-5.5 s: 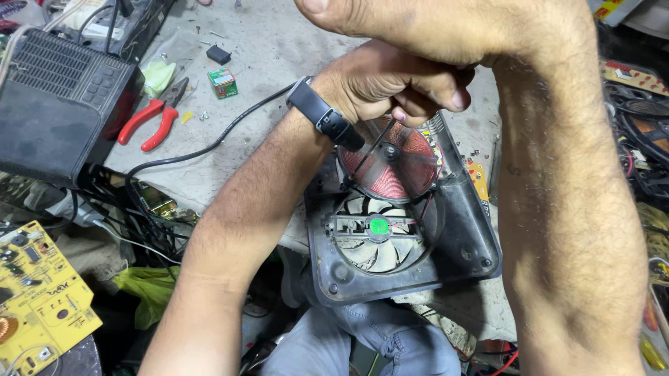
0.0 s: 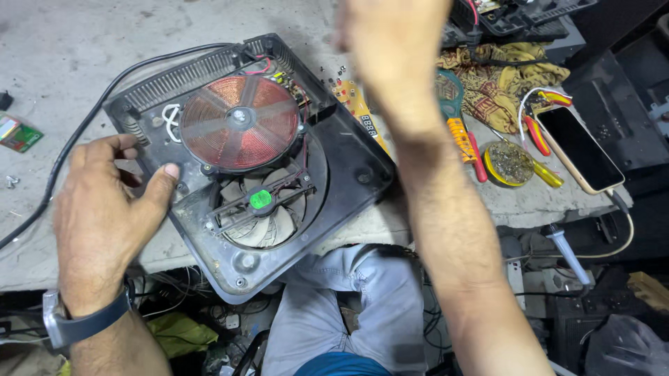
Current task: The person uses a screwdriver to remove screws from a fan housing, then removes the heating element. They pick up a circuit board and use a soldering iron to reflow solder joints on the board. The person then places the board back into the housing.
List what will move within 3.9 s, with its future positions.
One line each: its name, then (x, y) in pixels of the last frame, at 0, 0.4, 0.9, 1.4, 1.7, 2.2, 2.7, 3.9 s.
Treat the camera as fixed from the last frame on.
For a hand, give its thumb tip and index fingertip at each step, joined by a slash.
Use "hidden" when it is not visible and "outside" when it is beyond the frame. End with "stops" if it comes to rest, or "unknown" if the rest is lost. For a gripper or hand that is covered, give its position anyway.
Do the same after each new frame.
black induction cooktop housing with coil and fan: (251, 162) (242, 170) (213, 172) (223, 176) (210, 148) (223, 159) (225, 146) (154, 127)
red-handled screwdriver: hidden (457, 34) (447, 74) (444, 76) (430, 57) stops
narrow yellow and green display circuit board: (361, 117) (361, 117) (361, 117) (361, 117) (361, 117) (380, 122) (364, 56) (294, 97)
left hand: (173, 174)/(126, 143) (134, 165)/(104, 118) (137, 53)/(119, 39) (126, 65)/(115, 72) (100, 31)/(88, 12) (50, 24)/outside (283, 228)/(284, 213) (300, 123)/(279, 87)
right hand: outside/(339, 25) (447, 38)/(462, 11) (429, 82)/(457, 53) (458, 53)/(490, 30) (370, 115)/(404, 101) (377, 134)/(417, 99) (371, 86)/(402, 53) (386, 62)/(374, 79)

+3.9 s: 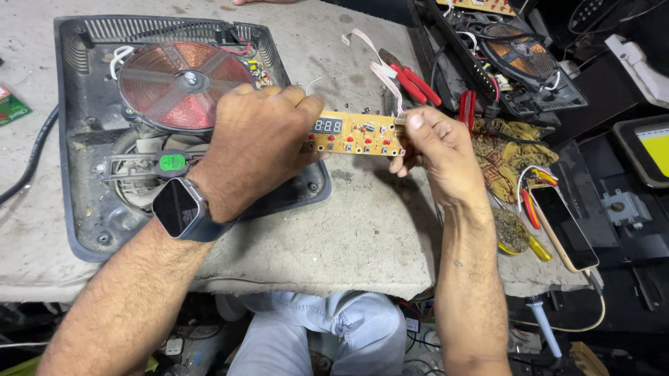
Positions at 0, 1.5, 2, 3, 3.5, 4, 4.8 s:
narrow yellow and green display circuit board: (332, 133) (351, 135) (339, 127) (438, 123) (404, 227) (392, 250) (354, 250)
left hand: (321, 155)/(310, 116) (339, 118)/(319, 113) outside/(221, 3) (352, 179)/(359, 149) (291, 176)/(345, 208) (368, 218)/(375, 221) (329, 187)/(346, 195)
right hand: (417, 116)/(398, 128) (423, 108)/(407, 126) (437, 101)/(418, 113) (506, 116)/(470, 86) (450, 218)/(455, 208) (400, 294)/(385, 301) (564, 329)/(549, 316)

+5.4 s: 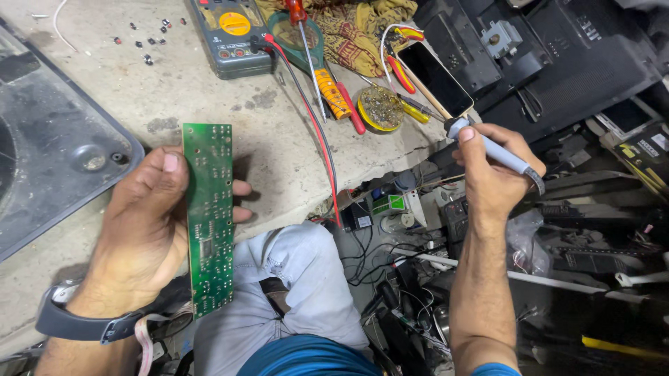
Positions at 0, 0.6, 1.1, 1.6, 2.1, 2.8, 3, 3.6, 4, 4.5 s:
narrow yellow and green display circuit board: (210, 219) (228, 210) (231, 204) stops
soldering iron with pale blue handle: (486, 148) (497, 166) (356, 231) (350, 236) (349, 235) (365, 240) (360, 248) (370, 250) (368, 252) (350, 253)
left hand: (171, 155)/(208, 155) (193, 144)/(231, 145) (198, 142)/(228, 151) (193, 142)/(229, 152) (200, 144)/(232, 147) (193, 142)/(238, 151) (196, 145)/(234, 156) (194, 144)/(237, 151) stops
right hand: (471, 131)/(478, 129) (482, 142)/(487, 137) (363, 222)/(371, 196) (354, 223)/(367, 199) (351, 223)/(361, 195) (367, 222)/(379, 200) (363, 228)/(376, 205) (375, 232)/(386, 210) (368, 231)/(382, 211) (350, 230)/(361, 212)

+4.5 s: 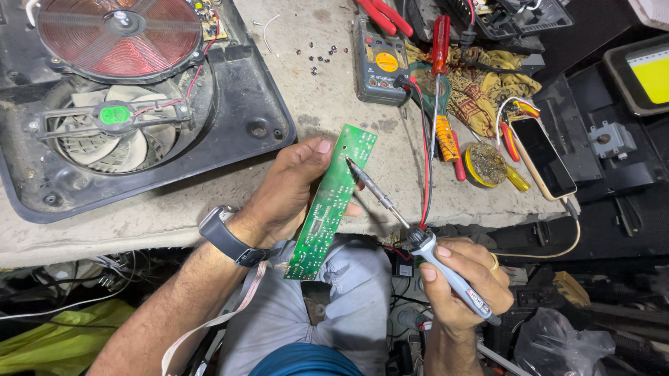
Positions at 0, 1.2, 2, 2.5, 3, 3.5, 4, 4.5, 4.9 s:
narrow yellow and green display circuit board: (330, 203) (331, 203) (330, 198) (330, 195) (330, 195) (330, 199) (274, 188) (412, 166) (329, 194)
soldering iron with pale blue handle: (444, 272) (440, 274) (444, 280) (434, 280) (417, 290) (448, 292) (618, 355) (538, 261) (526, 252)
left hand: (326, 143)/(351, 158) (334, 145)/(350, 152) (338, 150)/(352, 147) (340, 145)/(353, 144) (342, 145)/(356, 143) (332, 142)/(346, 146) (277, 142)/(282, 147) (400, 165)/(410, 148) (375, 206)/(387, 183)
right hand: (424, 261)/(441, 248) (424, 269)/(443, 254) (414, 263)/(432, 249) (410, 259)/(426, 244) (401, 262)/(421, 250) (446, 292)/(463, 270) (572, 355)/(563, 352) (524, 253)/(518, 253) (503, 254)/(490, 251)

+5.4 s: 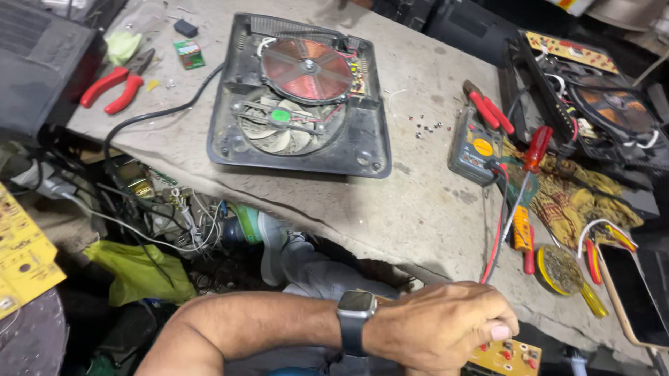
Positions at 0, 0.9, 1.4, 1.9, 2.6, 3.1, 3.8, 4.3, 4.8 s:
narrow yellow and green display circuit board: (497, 355) (454, 259) (350, 215) (349, 218) (336, 220) (290, 225) (341, 221) (350, 217) (356, 222)
left hand: (495, 330)/(494, 326) (379, 288)/(399, 223) (317, 250)/(330, 199) (317, 252)/(333, 202) (303, 256)/(320, 204) (268, 250)/(280, 213) (307, 256)/(328, 202) (317, 251)/(340, 199) (330, 255)/(340, 202)
right hand: (373, 317)/(379, 305) (397, 291)/(407, 268) (420, 124)/(422, 116) (441, 149)/(435, 142) (426, 198)/(425, 193) (549, 246)/(554, 241) (585, 290)/(594, 283) (429, 226)/(432, 223) (401, 211)/(405, 206)

